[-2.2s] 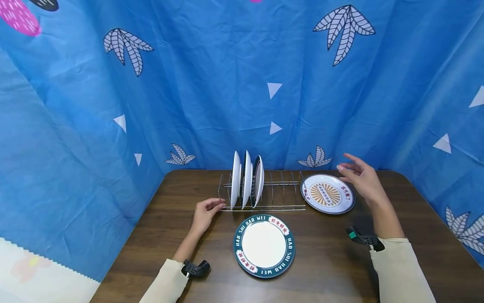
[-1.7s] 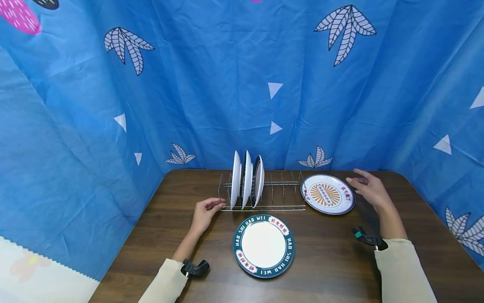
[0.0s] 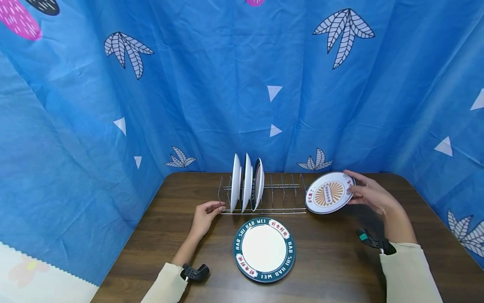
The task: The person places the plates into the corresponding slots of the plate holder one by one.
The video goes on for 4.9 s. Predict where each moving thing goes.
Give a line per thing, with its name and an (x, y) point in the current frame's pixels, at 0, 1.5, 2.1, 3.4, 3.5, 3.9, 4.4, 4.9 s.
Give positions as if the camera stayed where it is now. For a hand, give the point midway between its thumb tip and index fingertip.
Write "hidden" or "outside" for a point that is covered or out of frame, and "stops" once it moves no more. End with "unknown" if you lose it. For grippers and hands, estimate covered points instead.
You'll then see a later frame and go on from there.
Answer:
white plate with orange sunburst pattern: (330, 193) (337, 165) (318, 167) (274, 178) (272, 180) (268, 183) stops
right hand: (348, 181) (362, 152) (343, 153) (278, 162) (275, 164) (268, 169) stops

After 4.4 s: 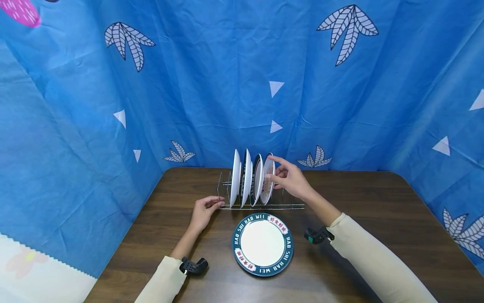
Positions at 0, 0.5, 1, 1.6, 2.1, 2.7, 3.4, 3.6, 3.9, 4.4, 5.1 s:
white plate with teal lettered rim: (263, 244) (263, 244) (263, 244) (263, 244) (263, 244) (263, 247) (263, 248) (263, 249) (263, 248) (265, 239) (278, 218)
right hand: (267, 167) (268, 169) (273, 181) (275, 215) (277, 221) (278, 233) (275, 230) (274, 229) (274, 226) (279, 217) (297, 196)

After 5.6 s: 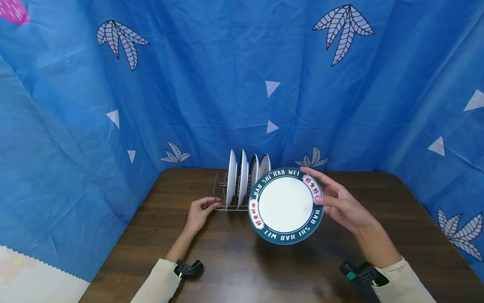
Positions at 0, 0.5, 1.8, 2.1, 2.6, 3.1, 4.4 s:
white plate with teal lettered rim: (286, 205) (304, 191) (298, 168) (292, 169) (285, 171) (280, 174) (276, 178)
right hand: (309, 184) (331, 173) (315, 150) (305, 152) (291, 156) (285, 158) (278, 163)

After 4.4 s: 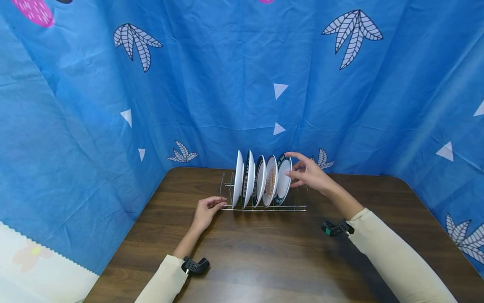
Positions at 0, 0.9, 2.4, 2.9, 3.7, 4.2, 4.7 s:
white plate with orange sunburst pattern: (270, 181) (270, 181) (270, 181) (278, 178) (279, 178) (280, 179) (283, 178)
white plate with teal lettered rim: (283, 178) (282, 180) (283, 180) (289, 176) (291, 176) (292, 176) (292, 172)
left hand: (224, 203) (224, 203) (223, 202) (232, 211) (221, 191) (225, 193) (227, 205)
right hand: (286, 164) (286, 165) (305, 191) (311, 181) (300, 172) stops

